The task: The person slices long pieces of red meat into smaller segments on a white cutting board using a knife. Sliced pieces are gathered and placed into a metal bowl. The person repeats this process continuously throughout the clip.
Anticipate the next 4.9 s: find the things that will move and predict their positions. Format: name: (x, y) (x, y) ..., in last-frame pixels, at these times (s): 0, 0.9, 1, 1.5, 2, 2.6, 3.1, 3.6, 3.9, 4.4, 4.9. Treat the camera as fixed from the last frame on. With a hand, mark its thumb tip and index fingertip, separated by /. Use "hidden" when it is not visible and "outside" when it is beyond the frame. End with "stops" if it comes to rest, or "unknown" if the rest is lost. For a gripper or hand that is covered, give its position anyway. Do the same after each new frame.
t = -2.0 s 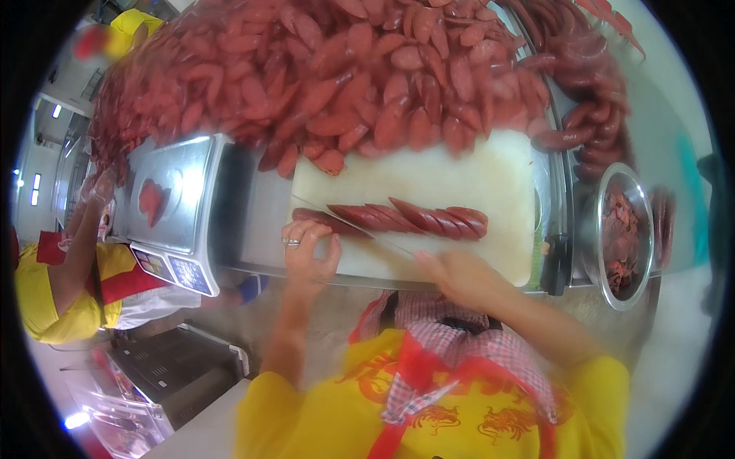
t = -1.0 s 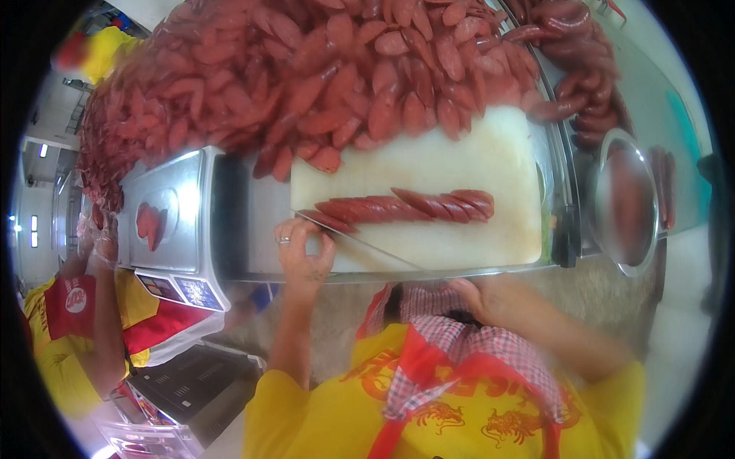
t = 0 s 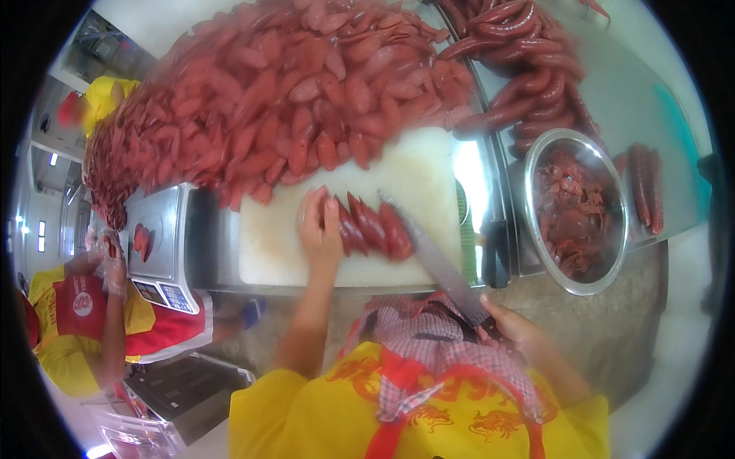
long kitchen knife: (442, 270) (426, 143) (451, 155) (563, 184) (589, 202) (483, 161) (437, 177) (458, 183) (424, 221) (410, 280) (340, 246)
red sausage: (496, 118) (496, 118) (496, 118) (519, 109) (464, 96) (332, 223) (316, 195) (321, 213) (319, 255) (314, 259) (310, 256)
left hand: (341, 206)/(327, 193) (312, 10)/outside (316, 1)/outside (499, 111)/(496, 100) (443, 123)/(457, 113) (298, 248)/(298, 223) (338, 257)/(337, 260) (344, 222)/(340, 192) (338, 270)/(336, 246) (364, 278)/(360, 269) (366, 276)/(359, 270)
right hand: (485, 292)/(484, 335) (447, 174)/(424, 227) (469, 201)/(438, 250) (561, 263)/(500, 288) (587, 284)/(535, 308) (519, 258)/(480, 304) (474, 251)/(444, 300) (474, 265)/(458, 298) (458, 277)/(463, 299) (484, 304)/(506, 319) (393, 262)/(423, 281)

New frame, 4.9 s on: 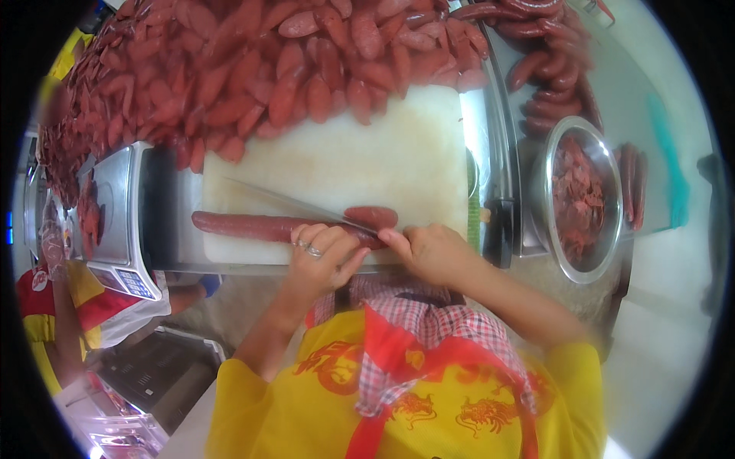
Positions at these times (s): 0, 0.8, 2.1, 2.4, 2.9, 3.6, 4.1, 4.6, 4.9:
long kitchen knife: (327, 215) (336, 214) (303, 217) (381, 267) (305, 227) (284, 230) (270, 227) (345, 203) (367, 266)
red sausage: (293, 228) (292, 224) (290, 224) (291, 219) (291, 219) (288, 218) (288, 218) (322, 189) (326, 197)
left hand: (359, 251)/(353, 245) (352, 244)/(342, 239) (327, 248)/(316, 242) (313, 247)/(304, 236) (294, 241)/(285, 235) (274, 245)/(264, 239) (276, 245)/(262, 236) (301, 247)/(273, 218) (311, 252)/(307, 241)
right hand: (395, 237)/(421, 256) (400, 246)/(419, 262) (361, 259)/(371, 251) (451, 305)/(463, 317) (365, 260)/(383, 265) (347, 267)/(359, 262) (316, 256)/(350, 271) (401, 249)/(417, 271) (444, 308)/(463, 328)

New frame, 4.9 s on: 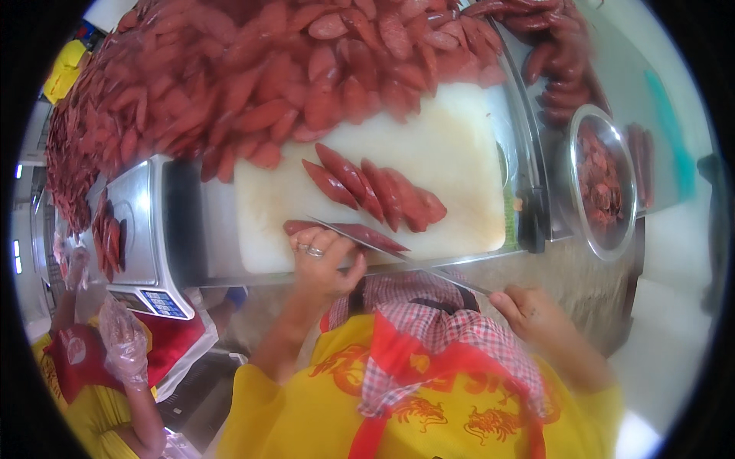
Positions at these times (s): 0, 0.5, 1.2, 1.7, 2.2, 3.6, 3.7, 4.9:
long kitchen knife: (413, 263) (344, 226) (337, 229) (357, 252) (386, 273) (451, 66) (443, 21) (641, 171)
left hand: (355, 255)/(353, 243) (353, 252)/(349, 242) (338, 254)/(335, 243) (330, 253)/(324, 242) (318, 251)/(308, 240) outside outside outside
right hand: (493, 295)/(508, 313) (396, 250)/(417, 268) (385, 259)/(400, 261) (423, 278)/(438, 289) (455, 305)/(475, 318) (485, 69)/(500, 142) (489, 42)/(504, 114) (654, 231)/(622, 259)

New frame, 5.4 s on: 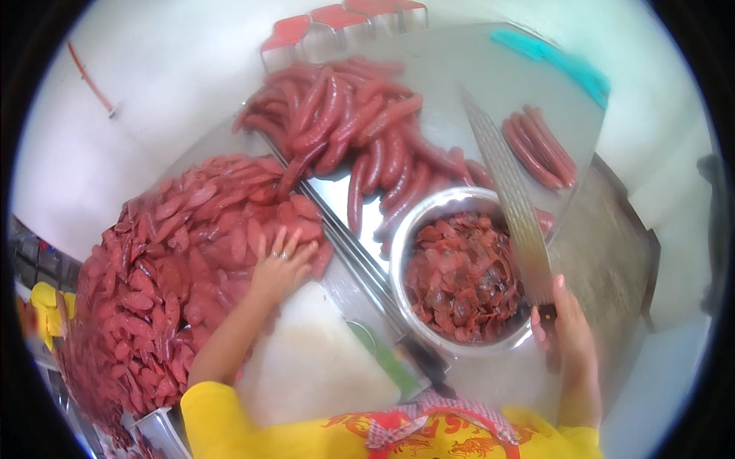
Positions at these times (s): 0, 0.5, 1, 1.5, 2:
long kitchen knife: (519, 218) (523, 223) (539, 241) (387, 319) (305, 357)
red sausage: (299, 166) (306, 161) (275, 178) (286, 404) (271, 412)
left hand: (310, 269)/(314, 247) (303, 177)/(294, 168) (252, 197)/(244, 179) (266, 420)/(249, 409) (311, 412)/(284, 399)
right hand: (563, 270)/(538, 320) (562, 265)/(538, 315) (575, 296)/(541, 342) (461, 366)/(462, 397) (383, 407)/(398, 398)

